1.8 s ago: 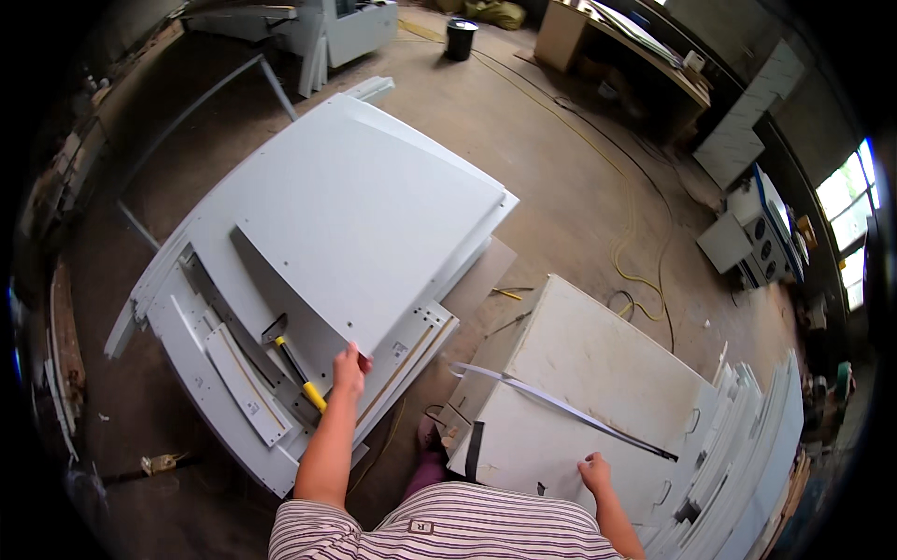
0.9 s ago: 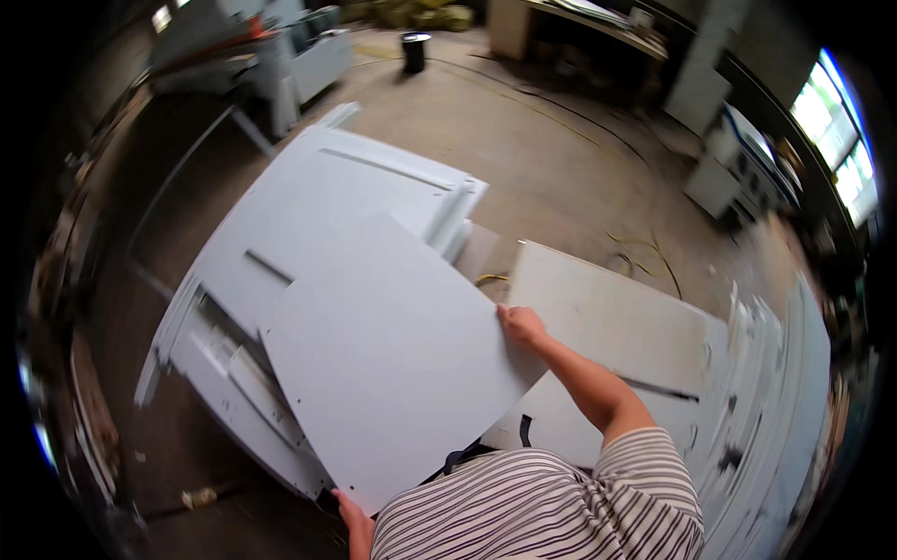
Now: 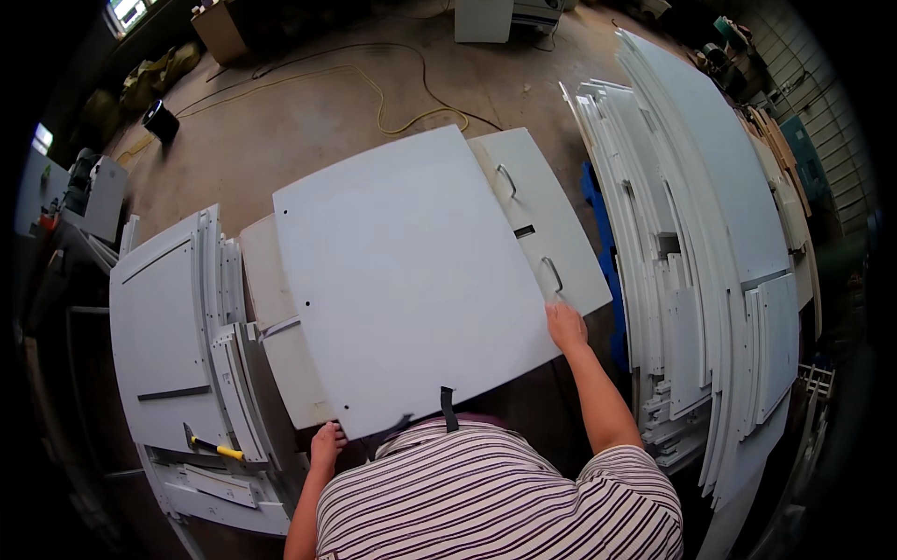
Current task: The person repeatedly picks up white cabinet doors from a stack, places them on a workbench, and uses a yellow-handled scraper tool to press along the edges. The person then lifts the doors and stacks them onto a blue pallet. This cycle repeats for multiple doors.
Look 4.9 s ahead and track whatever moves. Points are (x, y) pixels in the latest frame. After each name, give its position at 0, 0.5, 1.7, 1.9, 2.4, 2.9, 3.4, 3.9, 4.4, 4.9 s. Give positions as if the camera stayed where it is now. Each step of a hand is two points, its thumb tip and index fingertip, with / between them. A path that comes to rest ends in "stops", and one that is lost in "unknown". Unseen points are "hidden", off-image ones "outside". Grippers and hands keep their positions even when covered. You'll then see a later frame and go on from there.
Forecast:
plain white cabinet panel with three holes: (413, 273) (387, 286) (387, 292) (371, 287) (335, 278) stops
white cabinet panel with a brown groove: (161, 322) (161, 322) (161, 322) (161, 322) (161, 322) (161, 322) (164, 336) (164, 393) (213, 440) (234, 397)
left hand: (327, 423)/(337, 430) (346, 431)/(354, 429) (349, 439)/(356, 435) (348, 438)/(355, 435) (235, 419)/(239, 417) (227, 365)/(227, 366) (214, 331)/(220, 332) (207, 447)/(214, 447) (277, 533)/(284, 525) (267, 517)/(280, 507)
right hand: (548, 304)/(556, 311) (548, 360)/(544, 363) (539, 370)/(530, 368) (538, 375)/(530, 369) (536, 378)/(538, 383) (473, 403)/(476, 406) (461, 391)/(463, 396) (380, 314)/(384, 320) (210, 339)/(228, 333) (283, 308)/(308, 317)

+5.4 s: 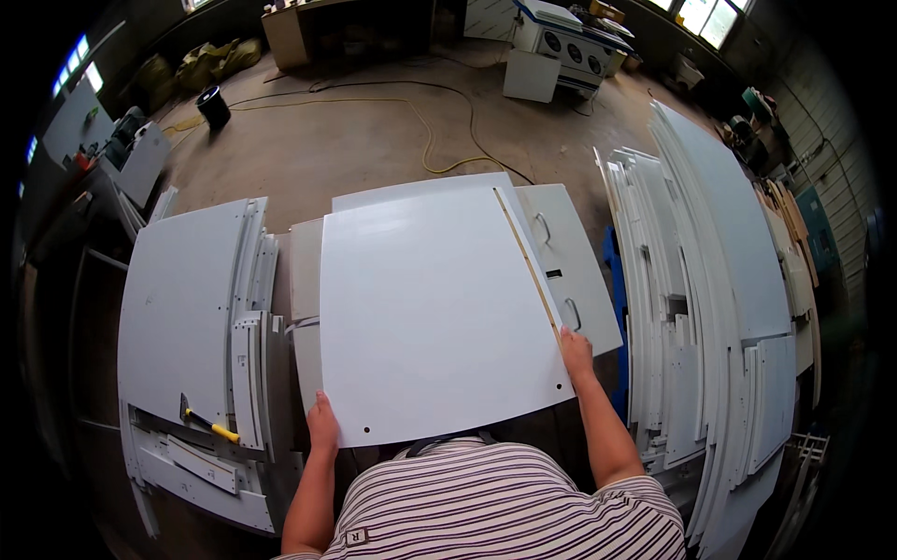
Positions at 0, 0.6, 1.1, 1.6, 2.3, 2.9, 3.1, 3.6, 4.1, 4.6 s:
plain white cabinet panel with three holes: (418, 189) (418, 189) (418, 189) (468, 416) (494, 450) (487, 444) stops
white cabinet panel with a brown groove: (432, 315) (447, 291) (443, 293) (443, 297) (459, 323) stops
white plastic packing strap: (304, 322) (304, 322) (304, 322) (304, 322) (304, 322) (468, 321) (485, 286) (506, 272) (495, 240) (462, 266)
left hand: (316, 394)/(333, 400) (367, 402)/(359, 406) (363, 402)/(362, 405) (363, 413)/(355, 409) (360, 392)/(359, 396) (459, 326)/(446, 338) (416, 311)/(411, 318) (405, 318)/(395, 308) (360, 435)/(353, 429) (359, 477)/(355, 478)
right hand: (563, 326)/(561, 340) (581, 352)/(583, 354) (577, 356)/(578, 360) (575, 354)/(567, 363) (595, 387)/(591, 395) (495, 295)/(499, 265) (545, 255)/(555, 251) (594, 255)/(600, 261) (580, 256)/(590, 259) (555, 263)/(553, 258)

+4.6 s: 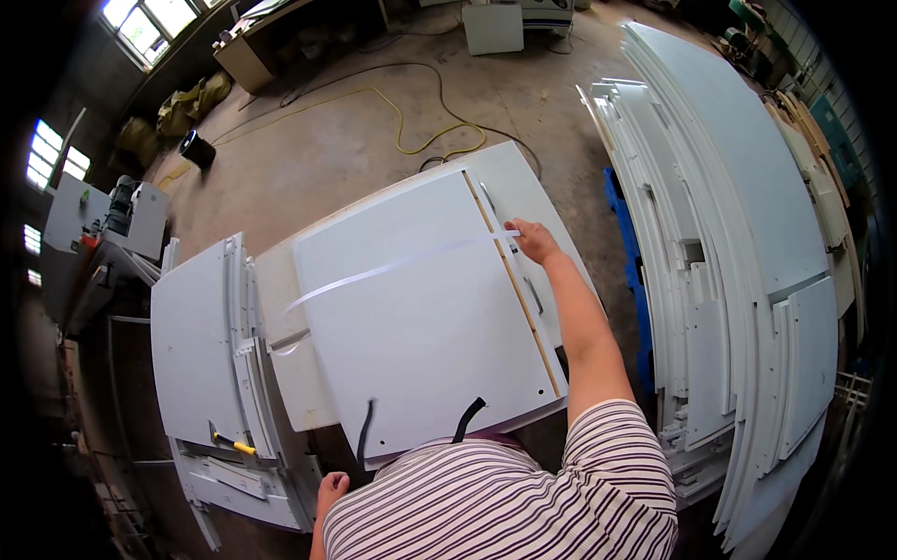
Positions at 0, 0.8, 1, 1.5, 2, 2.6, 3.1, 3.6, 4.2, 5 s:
plain white cabinet panel with three holes: (505, 426) (505, 426) (503, 417) (486, 422) (482, 423) (467, 432) (437, 373) stops
white cabinet panel with a brown groove: (423, 311) (423, 311) (422, 310) (421, 312) (418, 313) (417, 313) (395, 255) stops
white plastic packing strap: (406, 262) (412, 285) (412, 285) (405, 286) (407, 285) (405, 286) (383, 225) stops
white plastic packing strap: hidden hidden hidden (285, 340) (285, 340) (285, 340) (285, 340) (292, 333) (341, 287) (360, 261)
left hand: (345, 478)/(345, 478) (367, 455)/(359, 453) (366, 450)/(366, 451) (366, 450)/(373, 447) (366, 449)/(378, 451) (357, 450)/(369, 454) (323, 381)/(319, 385) (255, 337)/(269, 334) (276, 333)/(286, 345) (261, 305)/(272, 314)
right hand: (514, 235)/(511, 230) (571, 319)/(578, 303) (578, 369)/(583, 370) (561, 393)/(564, 386) (562, 393)/(564, 386) (559, 393)/(560, 387) (542, 328)/(557, 324) (479, 357)/(482, 359) (447, 256)/(443, 238) (475, 230)/(475, 222)

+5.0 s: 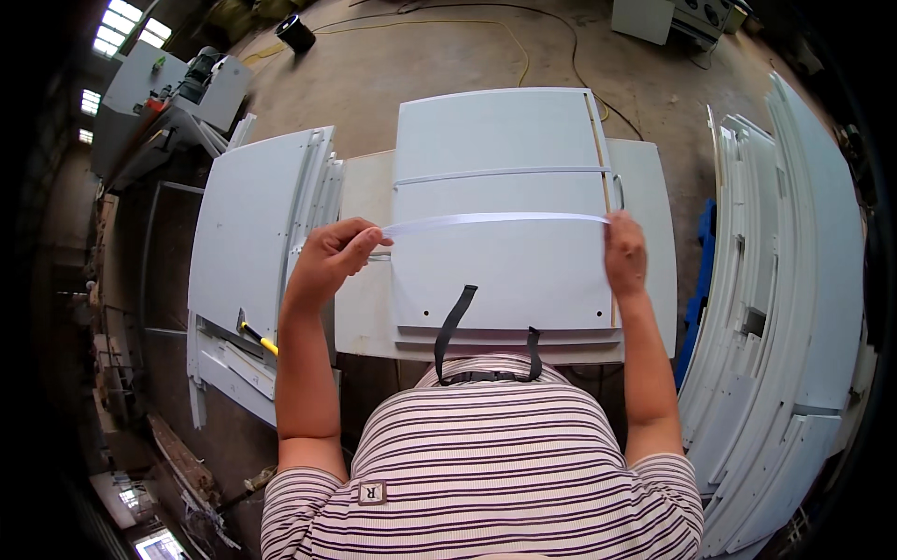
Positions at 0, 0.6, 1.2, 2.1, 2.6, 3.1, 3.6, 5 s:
plain white cabinet panel with three holes: (505, 339) (505, 339) (505, 339) (516, 348) (517, 350) (515, 338) (509, 341) (566, 382)
white cabinet panel with a brown groove: (502, 203) (502, 203) (502, 203) (512, 213) (516, 205) (519, 215) (518, 212) (582, 241)
white plastic packing strap: (502, 171) (502, 171) (502, 171) (506, 173) (511, 173) (511, 173) (508, 169) (589, 208)
white plastic packing strap: (498, 217) (541, 259) (498, 238) (507, 248) (512, 249) (523, 245) (516, 241) (581, 290)
left hand: (376, 234)/(382, 247) (421, 294)/(414, 283) (394, 296)/(384, 274) (416, 332)/(407, 323) (414, 333)/(407, 326) (403, 310)/(397, 317) (390, 307)/(400, 320) (461, 273)/(457, 279)
right hand: (610, 226)/(613, 218) (648, 248)/(646, 238) (644, 302)/(651, 291) (640, 333)/(642, 333) (640, 331)/(638, 334) (630, 318)/(627, 325) (639, 303)/(625, 310) (684, 313)/(676, 325)

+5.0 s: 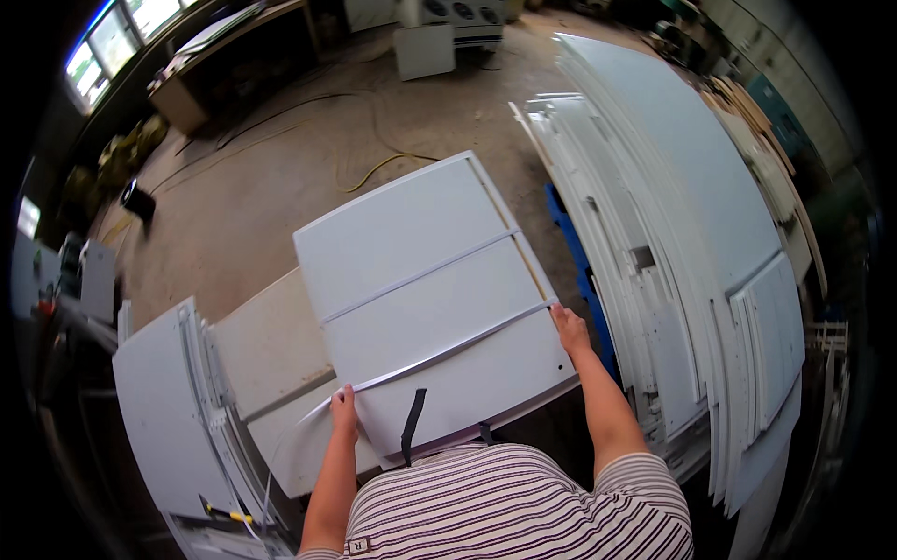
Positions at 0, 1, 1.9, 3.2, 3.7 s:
plain white cabinet panel with three holes: (491, 424) (599, 407) (744, 354) hidden hidden
white cabinet panel with a brown groove: (435, 301) (536, 288) (797, 322) hidden hidden
white plastic packing strap: (418, 276) (563, 257) (799, 313) hidden hidden
white plastic packing strap: (451, 347) (558, 337) (782, 328) hidden hidden
left hand: (348, 388)/(349, 394) (422, 328)/(423, 328) (726, 299)/(727, 284) (506, 225)/(501, 230) (454, 173)/(451, 180)
right hand: (556, 306)/(558, 318) (631, 322)/(623, 334) (768, 375)/(775, 371) (587, 163)/(590, 164) (402, 80)/(401, 82)

